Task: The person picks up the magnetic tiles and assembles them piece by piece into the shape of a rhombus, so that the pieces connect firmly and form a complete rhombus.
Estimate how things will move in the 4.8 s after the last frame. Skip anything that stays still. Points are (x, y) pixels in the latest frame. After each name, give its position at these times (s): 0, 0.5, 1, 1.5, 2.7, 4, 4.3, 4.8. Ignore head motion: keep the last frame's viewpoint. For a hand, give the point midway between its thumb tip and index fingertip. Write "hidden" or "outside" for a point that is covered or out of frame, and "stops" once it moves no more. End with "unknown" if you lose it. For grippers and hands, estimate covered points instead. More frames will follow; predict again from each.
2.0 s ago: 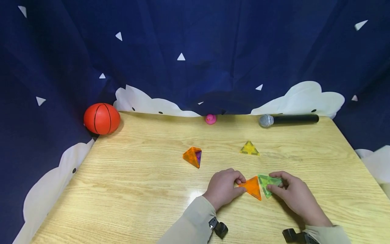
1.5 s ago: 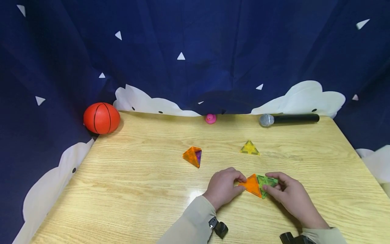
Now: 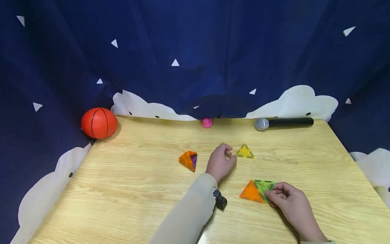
yellow triangular magnetic tile: (245, 152) (245, 152) (246, 151) (243, 150) (241, 165) (242, 178) (244, 180) (245, 179)
left hand: (236, 152) (245, 146) (248, 146) (246, 148) (242, 158) (242, 171) (244, 173) (245, 174)

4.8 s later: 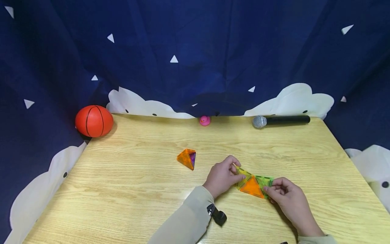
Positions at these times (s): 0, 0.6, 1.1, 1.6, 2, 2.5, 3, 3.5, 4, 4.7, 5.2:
orange triangular magnetic tile: (252, 188) (254, 187) (256, 188) (256, 189) (254, 190) (254, 192) (252, 192) (246, 184) stops
green triangular magnetic tile: (264, 184) (265, 182) (264, 181) (263, 183) (263, 186) (262, 189) (264, 193) (254, 189) (253, 189) (253, 189) (252, 185)
yellow triangular magnetic tile: (244, 177) (250, 176) (252, 179) (254, 181) (255, 180) (254, 181) (256, 183) (253, 177) (253, 177) (252, 176) (249, 173)
purple triangular magnetic tile: (193, 158) (193, 158) (193, 158) (193, 158) (193, 158) (193, 158) (193, 158) (193, 158) (193, 158) (197, 160) (201, 172)
orange triangular magnetic tile: (185, 159) (185, 159) (185, 159) (185, 159) (185, 159) (185, 159) (185, 159) (185, 159) (185, 159) (190, 160) (193, 172)
orange triangular magnetic tile: (190, 151) (190, 151) (190, 151) (190, 151) (190, 151) (190, 151) (190, 151) (190, 151) (190, 151) (194, 154) (198, 165)
left hand: (244, 172) (250, 176) (255, 181) (256, 182) (255, 180) (254, 181) (243, 176) (208, 148) (184, 141) (199, 156) (201, 168)
right hand: (267, 186) (266, 186) (265, 186) (263, 186) (262, 185) (260, 188) (259, 190) (261, 188) (261, 188) (260, 188) (256, 183)

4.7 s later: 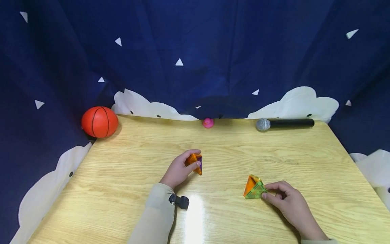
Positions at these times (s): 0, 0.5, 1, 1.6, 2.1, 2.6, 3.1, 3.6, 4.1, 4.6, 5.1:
orange triangular magnetic tile: (250, 185) (247, 182) (237, 175) (230, 175) stops
green triangular magnetic tile: (256, 191) (256, 188) (244, 179) (238, 177) (238, 177) (238, 177) (237, 177) stops
yellow triangular magnetic tile: (255, 179) (252, 176) (241, 168) (232, 167) stops
purple triangular magnetic tile: (200, 161) (204, 173) (210, 175) (227, 175) (227, 175) (226, 174) (225, 181) (225, 180) (224, 178) (222, 175) (218, 171)
orange triangular magnetic tile: (193, 161) (197, 174) (203, 175) (220, 175) (220, 176) (219, 175) (218, 175) (217, 174) (223, 175) (219, 167) (218, 167)
orange triangular magnetic tile: (197, 156) (201, 167) (206, 168) (223, 168) (223, 168) (220, 169) (219, 170) (218, 170) (224, 172) (221, 165) (221, 166)
left hand: (202, 157) (204, 170) (209, 172) (226, 172) (227, 175) (226, 176) (225, 175) (225, 173) (228, 174) (225, 164) (224, 166)
right hand: (264, 191) (259, 185) (249, 177) (243, 174) (244, 174) (248, 174) (246, 175) (246, 175) (245, 174) (246, 174) (240, 170)

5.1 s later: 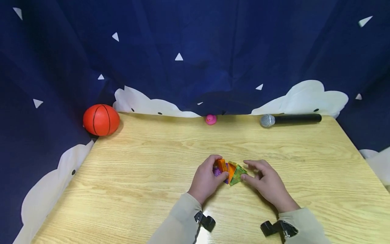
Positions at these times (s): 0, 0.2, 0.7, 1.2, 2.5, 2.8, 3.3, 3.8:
orange triangular magnetic tile: (221, 166) (218, 163) (226, 166) (229, 169) stops
orange triangular magnetic tile: (224, 165) (221, 162) (228, 165) (232, 169) stops
left hand: (226, 165) (224, 163) (230, 162) (234, 167) stops
right hand: (243, 169) (235, 169) (234, 167) (233, 170) stops

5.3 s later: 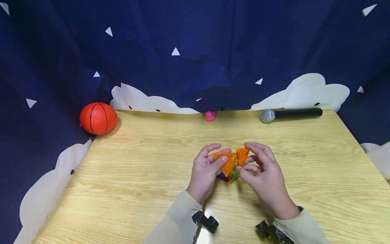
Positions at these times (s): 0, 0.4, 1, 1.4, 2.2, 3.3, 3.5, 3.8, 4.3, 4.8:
orange triangular magnetic tile: (226, 162) (222, 161) (224, 158) (229, 161) (209, 165) (207, 172) (209, 176) (212, 176) (216, 170) (215, 170)
orange triangular magnetic tile: (242, 155) (237, 162) (237, 160) (244, 157) (220, 156) (213, 157) (212, 158) (212, 158) (216, 167) (217, 168)
left hand: (226, 152) (222, 150) (230, 154) (231, 157) (214, 154) (211, 158) (210, 160) (211, 160) (219, 165) (219, 170)

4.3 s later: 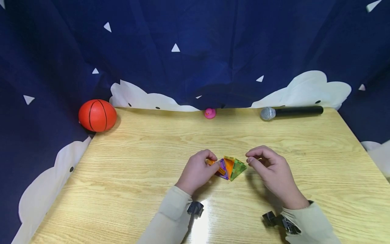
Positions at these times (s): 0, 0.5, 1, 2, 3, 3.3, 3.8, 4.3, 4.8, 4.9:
orange triangular magnetic tile: (216, 168) (215, 168) (225, 170) (228, 168) (233, 159) (233, 157) (229, 157) (238, 166) (245, 178) (247, 179)
orange triangular magnetic tile: (216, 165) (217, 166) (228, 169) (231, 167) (240, 155) (244, 154) (263, 152) (251, 159) (257, 159) (258, 158)
left hand: (219, 163) (219, 168) (230, 167) (235, 168) (237, 158) (231, 156) (228, 154) (238, 164) (242, 163) (243, 165)
right hand: (249, 156) (246, 159) (230, 173) (233, 170) (240, 161) (247, 155) (253, 148) (244, 157) (250, 157) (252, 157)

